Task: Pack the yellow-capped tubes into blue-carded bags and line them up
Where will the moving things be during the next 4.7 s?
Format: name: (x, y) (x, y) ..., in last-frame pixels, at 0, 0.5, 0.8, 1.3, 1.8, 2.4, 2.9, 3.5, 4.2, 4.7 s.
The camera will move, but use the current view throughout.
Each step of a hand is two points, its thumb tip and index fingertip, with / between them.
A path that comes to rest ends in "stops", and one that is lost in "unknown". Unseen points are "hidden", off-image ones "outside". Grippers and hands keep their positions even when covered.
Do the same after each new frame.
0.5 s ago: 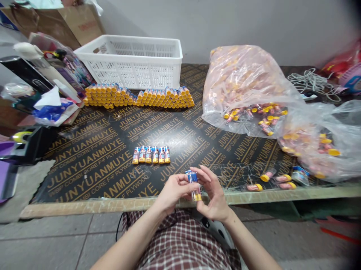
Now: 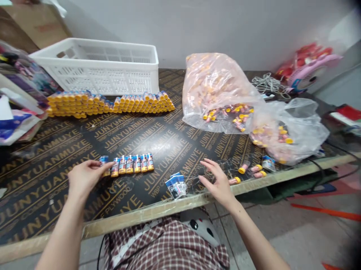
yellow-capped tube: (244, 167) (244, 169) (227, 164) (191, 172) (185, 176) (170, 180) (176, 193) (179, 194) hidden hidden
blue-carded clear bag: hidden hidden (172, 186) (173, 180) (163, 169) (162, 172) (177, 187) (179, 188) hidden hidden
yellow-capped tube: (234, 181) (234, 181) (234, 181) (234, 181) (234, 181) (234, 181) (234, 181) (234, 181) (230, 183) (228, 185)
left hand: (116, 162)/(106, 166) (169, 179)/(167, 180) (170, 182)/(169, 185) (171, 178)/(165, 180) (162, 169)/(162, 171) (163, 168)/(164, 170) (181, 184)/(182, 185) (184, 189)/(186, 189) unknown
right hand: (202, 175)/(201, 163) (239, 166)/(246, 163) (227, 163)/(227, 157) (197, 175)/(195, 170) (196, 184)/(192, 176) (187, 189)/(178, 182) (186, 199)/(181, 171) (188, 205)/(182, 172) (216, 173)/(219, 160) (218, 181)/(219, 179)

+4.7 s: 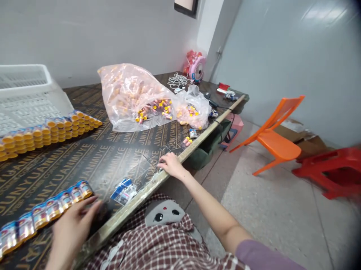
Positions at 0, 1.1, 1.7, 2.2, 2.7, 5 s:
yellow-capped tube: (161, 163) (156, 164) (133, 163) (101, 169) (93, 175) outside
blue-carded clear bag: hidden hidden (116, 187) (79, 184) (67, 186) outside
yellow-capped tube: (186, 140) (186, 140) (186, 140) (186, 140) (186, 140) (169, 149)
right hand: (155, 165)/(159, 163) (151, 163)/(152, 161) (139, 164)/(140, 160) (122, 172)/(118, 168) (118, 181)/(110, 176) (154, 151)/(159, 150)

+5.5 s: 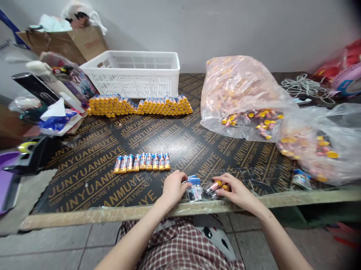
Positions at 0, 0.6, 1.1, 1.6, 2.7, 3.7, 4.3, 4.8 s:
yellow-capped tube: (214, 186) (216, 177) (203, 174) (201, 178) (196, 195) (110, 166) (113, 167) (113, 167)
blue-carded clear bag: (190, 188) (192, 185) (182, 170) (181, 170) (194, 189) (111, 160) (114, 165) (114, 165)
yellow-capped tube: (221, 190) (220, 194) (220, 194) (220, 194) (220, 194) (220, 194) (220, 191) (226, 180)
left hand: (190, 183)/(188, 183) (188, 181)/(186, 183) (182, 170)/(179, 170) (177, 167)/(175, 171) (200, 190)/(199, 186) (123, 157)/(116, 161) (184, 179)/(183, 179) (186, 181)/(182, 183)
right hand: (215, 188)/(212, 181) (217, 177)/(215, 176) (211, 185)/(208, 177) (209, 190)/(206, 181) (202, 207)/(197, 176) (215, 183)/(215, 168) (225, 190)/(222, 187) (216, 181)/(214, 174)

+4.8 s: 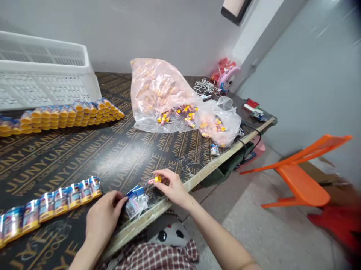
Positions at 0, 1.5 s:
yellow-capped tube: (155, 180) (107, 217)
blue-carded clear bag: (133, 199) (122, 199)
left hand: (125, 198)/(121, 203) (124, 194)/(125, 191)
right hand: (154, 183)/(151, 177) (142, 206)/(131, 191)

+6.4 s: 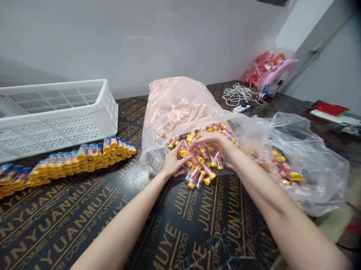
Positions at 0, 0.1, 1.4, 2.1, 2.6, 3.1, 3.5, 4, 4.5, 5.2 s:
bunch of yellow-capped tubes: (200, 160) (204, 167) (224, 224) (213, 237) (225, 226) (225, 226) (216, 224) (222, 245) stops
yellow-capped tube: hidden hidden hidden hidden hidden hidden hidden hidden (161, 269) outside
left hand: (191, 157)/(185, 143) (194, 162)/(188, 147) (196, 211)/(193, 192) (178, 243)/(174, 211) (169, 161)/(170, 156) unknown

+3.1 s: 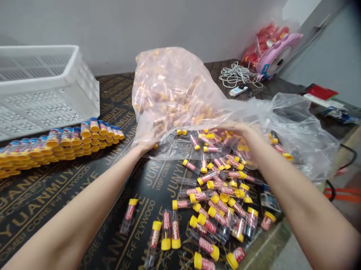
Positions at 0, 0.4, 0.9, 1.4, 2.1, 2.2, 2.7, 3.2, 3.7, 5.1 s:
bunch of yellow-capped tubes: (217, 206) (209, 206) (215, 226) stops
yellow-capped tube: hidden hidden hidden (155, 249) outside outside (177, 190) outside outside outside
right hand: (209, 127)/(207, 129) (200, 168)/(192, 155) (161, 159)/(161, 145) (151, 214)/(150, 198) outside outside (168, 193)/(167, 199) outside unknown

